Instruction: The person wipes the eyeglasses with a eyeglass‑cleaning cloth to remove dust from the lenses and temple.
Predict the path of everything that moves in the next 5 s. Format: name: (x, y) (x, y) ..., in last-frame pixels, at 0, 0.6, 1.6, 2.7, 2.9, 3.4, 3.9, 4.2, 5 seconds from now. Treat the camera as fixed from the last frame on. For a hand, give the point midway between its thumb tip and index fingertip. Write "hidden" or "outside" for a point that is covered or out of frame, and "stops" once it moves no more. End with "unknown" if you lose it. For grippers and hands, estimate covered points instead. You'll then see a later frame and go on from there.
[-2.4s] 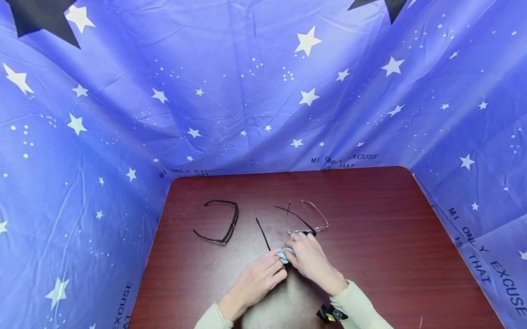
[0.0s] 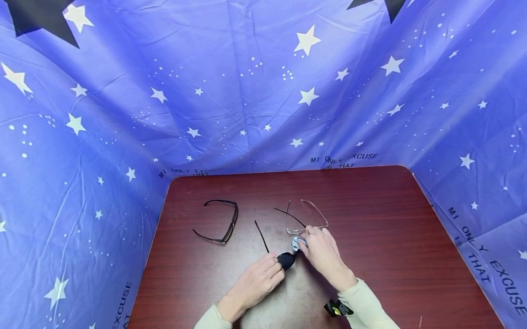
black thin-armed sunglasses: (293, 252) (295, 253) (296, 252) (294, 253) (295, 252) (291, 248) (279, 231) (272, 223) (263, 222)
light blue cleaning cloth: (297, 243) (297, 244) (302, 239) (298, 243) (302, 239) (296, 234) (300, 236) (293, 242) (283, 243)
left hand: (288, 276) (290, 276) (291, 276) (289, 274) (289, 273) (287, 267) (270, 251) (265, 247) (269, 242)
right hand: (307, 242) (307, 243) (312, 237) (309, 241) (311, 238) (305, 233) (309, 237) (302, 243) (293, 244)

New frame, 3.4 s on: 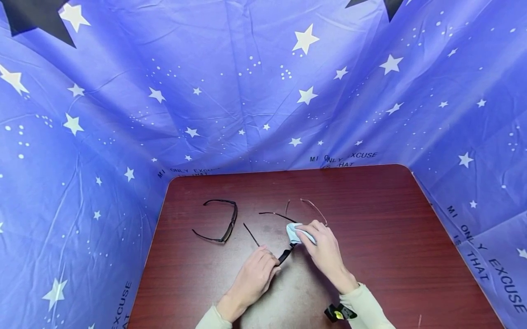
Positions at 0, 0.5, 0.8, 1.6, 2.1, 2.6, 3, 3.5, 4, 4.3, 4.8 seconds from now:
black thin-armed sunglasses: (290, 248) (278, 230) (271, 222) (262, 222) (258, 225) (257, 224) (255, 224) (253, 223) (256, 219) (263, 221) (264, 222)
light blue cleaning cloth: (296, 233) (299, 236) (292, 241) (282, 242) (299, 232) (279, 242) (292, 233) (283, 240) (291, 240) (287, 251) (294, 248)
left hand: (286, 267) (269, 251) (264, 247) (268, 241) (262, 242) (264, 240) (261, 241) (262, 241) (267, 245) (272, 252) (273, 254)
right hand: (304, 232) (308, 236) (302, 242) (292, 244) (308, 232) (290, 239) (302, 231) (294, 236) (300, 235) (289, 246) (300, 243)

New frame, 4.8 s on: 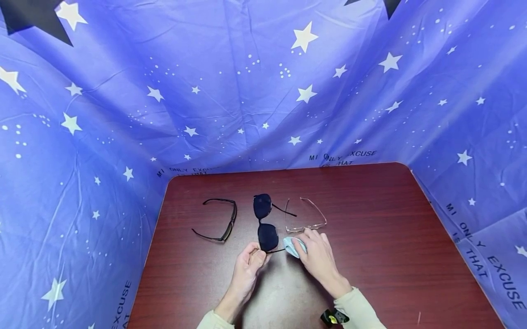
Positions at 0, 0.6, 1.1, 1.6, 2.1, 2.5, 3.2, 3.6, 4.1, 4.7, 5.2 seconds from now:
black thin-armed sunglasses: (263, 221) (265, 224) (262, 221) (258, 225) (273, 237) (283, 244) (287, 245) (285, 244) (286, 246) (281, 242) (276, 240)
light blue cleaning cloth: (293, 247) (289, 253) (286, 252) (291, 251) (288, 236) (295, 235) (303, 232) (300, 234) (304, 231) (303, 236) (311, 222)
left hand: (272, 253) (273, 254) (272, 252) (266, 254) (276, 268) (283, 276) (287, 278) (285, 277) (286, 279) (282, 276) (279, 274)
right hand: (300, 242) (293, 249) (291, 248) (300, 245) (296, 231) (299, 231) (305, 228) (305, 229) (305, 227) (311, 231) (322, 219)

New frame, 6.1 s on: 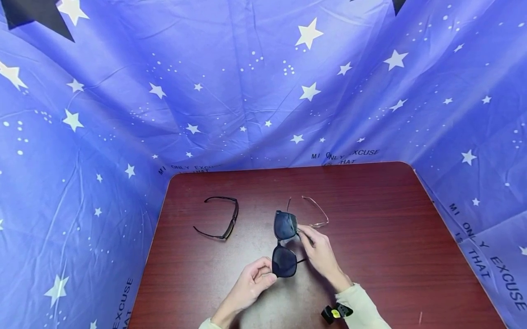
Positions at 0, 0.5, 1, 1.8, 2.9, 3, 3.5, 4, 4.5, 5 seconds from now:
black thin-armed sunglasses: (284, 244) (287, 246) (286, 245) (282, 240) (274, 220) (273, 220) stops
light blue cleaning cloth: (295, 228) (289, 219) (295, 224) (300, 234) (315, 248) (315, 249) (315, 251) (317, 250) (320, 252) (323, 251)
left hand: (284, 277) (285, 279) (284, 278) (279, 271) (275, 243) (275, 242) (276, 241) (287, 230) (296, 223) (297, 228)
right hand: (304, 230) (300, 220) (304, 228) (313, 232) (330, 247) (330, 248) (329, 249) (332, 249) (336, 249) (339, 249)

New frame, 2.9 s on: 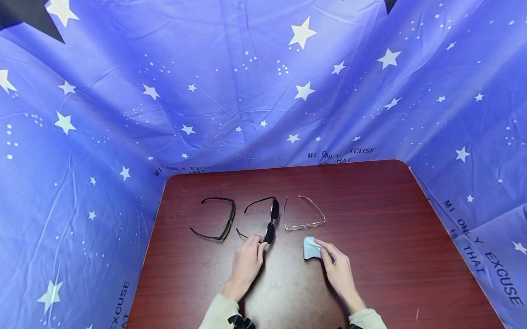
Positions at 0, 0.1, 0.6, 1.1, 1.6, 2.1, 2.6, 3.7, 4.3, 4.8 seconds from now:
light blue cleaning cloth: (312, 248) (312, 248) (312, 250) (314, 249) (317, 251) (320, 250) (321, 251) (318, 243) (298, 246) (290, 244)
left hand: (272, 243) (272, 242) (273, 241) (284, 230) (293, 223) (294, 227) (291, 229) (304, 239) (298, 247) (289, 249)
right hand: (327, 246) (327, 247) (326, 248) (328, 248) (333, 248) (335, 248) (335, 249) (322, 241) (303, 243) (297, 243)

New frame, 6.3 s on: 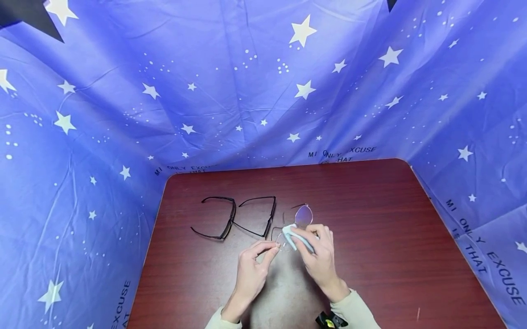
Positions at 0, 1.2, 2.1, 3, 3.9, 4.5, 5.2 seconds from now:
light blue cleaning cloth: (295, 237) (289, 243) (303, 238) (300, 229) (306, 220) (306, 221) (308, 224)
right hand: (299, 237) (295, 243) (311, 234) (306, 225) (310, 217) (311, 219) (313, 222)

